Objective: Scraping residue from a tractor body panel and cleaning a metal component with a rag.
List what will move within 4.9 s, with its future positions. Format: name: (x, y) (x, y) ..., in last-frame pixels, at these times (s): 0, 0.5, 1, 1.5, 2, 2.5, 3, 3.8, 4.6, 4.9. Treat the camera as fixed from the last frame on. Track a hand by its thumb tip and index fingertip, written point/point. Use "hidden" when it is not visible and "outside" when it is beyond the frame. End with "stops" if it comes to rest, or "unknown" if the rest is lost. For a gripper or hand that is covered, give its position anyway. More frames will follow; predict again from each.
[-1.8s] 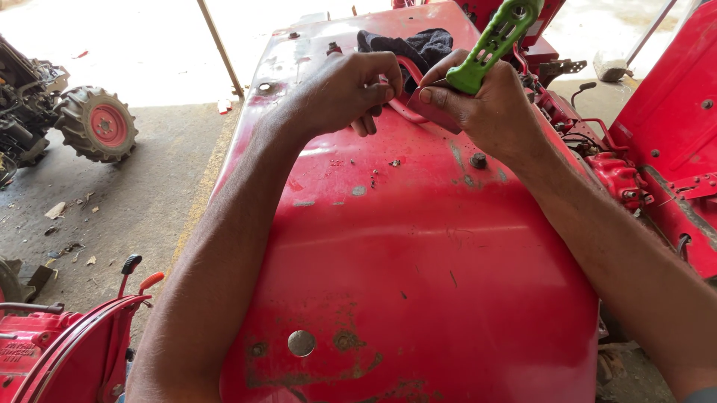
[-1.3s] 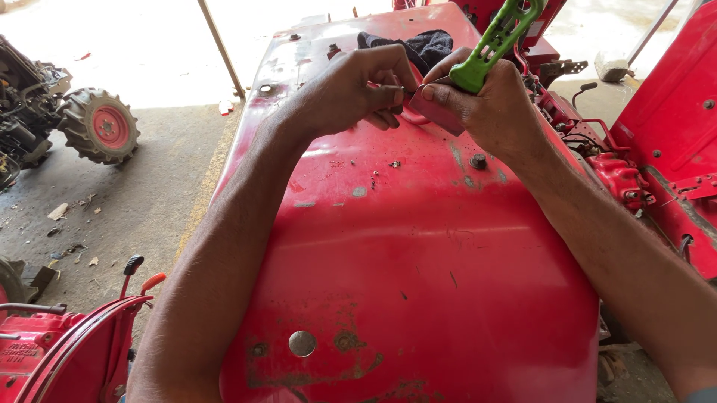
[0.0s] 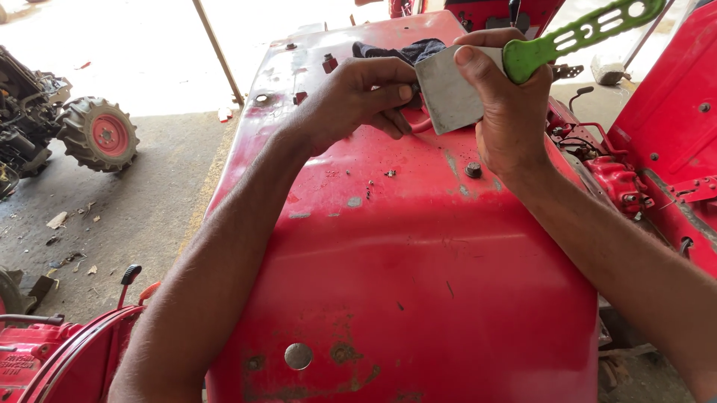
green-handled metal scraper: (524, 60) (525, 61) (548, 54) (535, 56) (531, 55) (529, 54) (519, 57) (495, 70) (467, 79) (444, 88)
small dark bolt: (414, 90) (416, 91) (429, 85) (422, 91) hidden hidden hidden (420, 73) (416, 81) (412, 103)
left hand: (409, 89)/(420, 87) (413, 93)/(419, 88) (421, 85)/(427, 74) (418, 89)/(426, 84) (419, 92)/(429, 92) (417, 85)/(426, 95) (420, 87)/(427, 101) (412, 78)/(412, 62) (411, 93)/(422, 54) (410, 108)/(424, 64)
right hand: (461, 58)/(465, 50) (466, 56)/(466, 52) (496, 41)/(495, 34) (475, 47)/(478, 41) (476, 49)/(477, 43) (475, 49)/(474, 46) (474, 47)/(471, 48) (450, 66)/(443, 65) (432, 84)/(438, 81) (422, 98)/(424, 88)

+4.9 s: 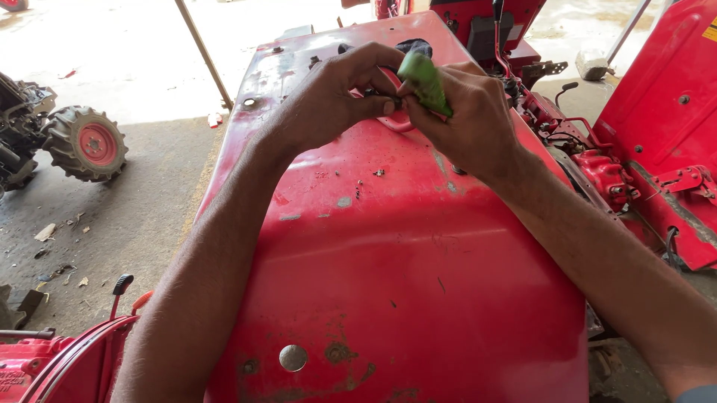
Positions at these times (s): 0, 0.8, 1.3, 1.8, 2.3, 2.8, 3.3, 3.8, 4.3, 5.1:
green-handled metal scraper: (427, 87) (435, 79) (418, 95) (419, 109) (427, 88) (415, 91) (427, 83) (419, 101) (438, 77) (412, 110)
small dark bolt: (395, 103) (395, 97) (395, 103) (387, 90) (390, 75) (395, 78) (399, 81) (380, 108) (392, 88) (386, 121)
left hand: (394, 108)/(406, 65) (387, 105)/(403, 67) (394, 111)/(410, 78) (384, 98)/(397, 84) (389, 79)/(392, 60) (389, 64)/(385, 55) (382, 63)/(377, 56) (362, 106)/(356, 111) (374, 115)/(366, 135) (368, 126)/(366, 129)
right hand: (405, 98)/(407, 88) (409, 94)/(408, 82) (405, 106)/(420, 101) (400, 114)/(409, 116) (393, 112)/(406, 92) (385, 110)/(398, 79) (397, 100)/(399, 83) (392, 120)/(391, 102) (406, 98)/(396, 80) (396, 132)/(391, 115)

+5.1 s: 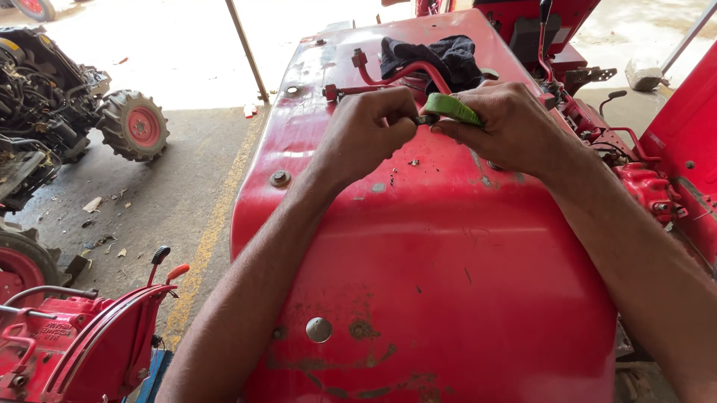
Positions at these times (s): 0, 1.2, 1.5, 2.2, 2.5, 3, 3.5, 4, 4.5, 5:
green-handled metal scraper: (453, 110) (449, 113) (445, 120) (455, 107) (444, 115) (475, 88) (455, 95) (486, 91) (477, 91) (468, 90)
small dark bolt: (426, 119) (428, 125) (426, 131) (428, 118) (413, 117) (439, 92) (412, 99) (386, 120) (375, 118) (375, 118)
left hand: (407, 123)/(405, 125) (409, 123)/(405, 115) (405, 133)/(393, 125) (410, 114)/(407, 123) (406, 113)/(400, 125) (423, 139)/(393, 143) (409, 99)/(408, 87) (383, 107)/(389, 100) (347, 131)/(360, 124) (378, 151)/(387, 150)
right hand: (435, 130)/(431, 113) (442, 128)/(454, 125) (440, 135)/(440, 123) (442, 126)/(443, 113) (428, 123)/(426, 104) (450, 103)/(446, 87) (426, 117)/(430, 98) (491, 46)/(471, 66) (469, 57)/(471, 65) (463, 60)/(469, 67)

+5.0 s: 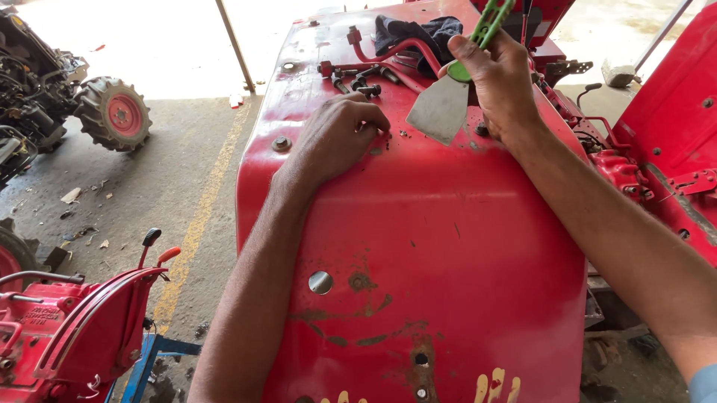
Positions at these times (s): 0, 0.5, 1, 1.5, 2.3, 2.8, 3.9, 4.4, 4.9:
green-handled metal scraper: (462, 69) (447, 74) (439, 85) (434, 92) (432, 94) (431, 95) (354, 73) (332, 134) (609, 273)
left hand: (373, 127)/(381, 127) (348, 107)/(370, 92) (357, 130)/(360, 120) (381, 151)/(380, 143) (376, 131)/(377, 130) (392, 148)/(381, 146) (212, 152)/(229, 138) (218, 162)/(218, 132) (393, 243)/(400, 201)
right hand: (458, 38)/(463, 47) (438, 47)/(444, 49) (433, 58)/(436, 67) (426, 68)/(427, 80) (422, 71)/(428, 87) (422, 71)/(423, 86) (367, 32)/(385, 56) (325, 120)/(333, 128) (642, 245)/(631, 232)

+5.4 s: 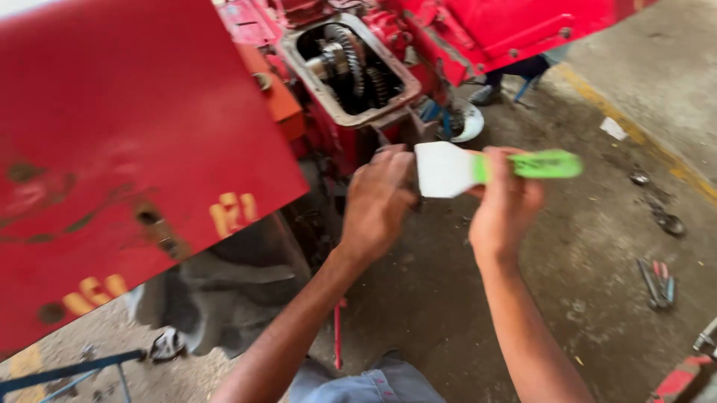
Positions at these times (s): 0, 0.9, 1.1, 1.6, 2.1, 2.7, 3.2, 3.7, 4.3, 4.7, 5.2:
green-handled metal scraper: (488, 168) (458, 147) (434, 130) (450, 111) (426, 110) (312, 112) (241, 117) (247, 120) stops
dark cloth rag: (66, 21) (66, 21) (66, 21) (66, 21) (66, 21) (66, 21) (66, 21) (66, 21) (66, 21) (66, 21) (39, 25)
left hand: (409, 196)/(404, 162) (411, 147)/(405, 143) (361, 147)/(367, 155) (432, 151)/(417, 127) (371, 132)/(372, 127) (305, 162)/(298, 160) (290, 153)/(291, 154) (298, 159)/(297, 159) (267, 151)/(276, 144) (284, 128)/(287, 121) (273, 140)/(284, 126)
right hand: (499, 155)/(496, 152) (468, 137)/(462, 137) (447, 120)/(438, 119) (456, 104)/(448, 106) (432, 102)/(424, 106) (311, 122)/(302, 116) (262, 127)/(239, 126) (263, 147)/(260, 146) (284, 110)/(283, 119) (293, 112)/(290, 117) (65, 12)/outside

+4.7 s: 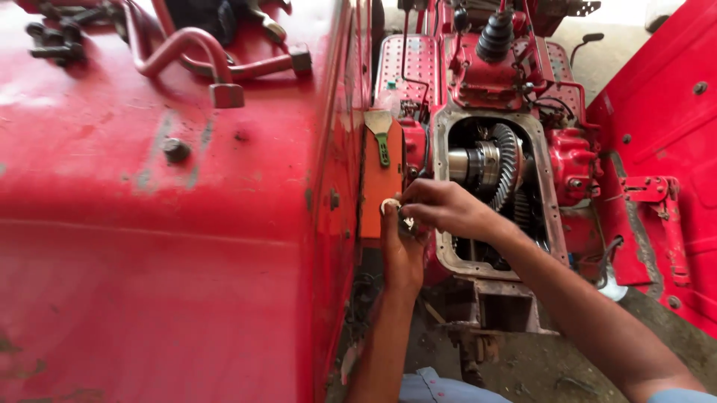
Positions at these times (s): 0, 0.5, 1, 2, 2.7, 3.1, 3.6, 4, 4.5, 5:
dark cloth rag: (202, 18) outside (373, 134) (616, 339) (567, 329) (589, 327) (562, 321) (582, 323) (543, 316) (567, 311)
round metal flange with stub shaft: (398, 215) (390, 224) (389, 235) hidden hidden (533, 324) (532, 331) (531, 336) (539, 352) (535, 329)
left hand: (387, 209)/(400, 197) (364, 216)/(392, 202) (363, 225)/(398, 213) (548, 313)/(571, 331) (520, 304)/(512, 307) (522, 305)/(528, 309) (538, 320)/(520, 309) (518, 310)/(529, 327) (525, 319)/(545, 358) (517, 298)/(543, 333)
right hand: (407, 210)/(402, 206) outside (479, 68)/(465, 53) (589, 362)/(600, 349) (545, 342)/(550, 325) (603, 317)/(595, 303) (543, 336)/(550, 329) (586, 313)/(579, 305) (558, 324)/(541, 315) (572, 349)/(555, 323)

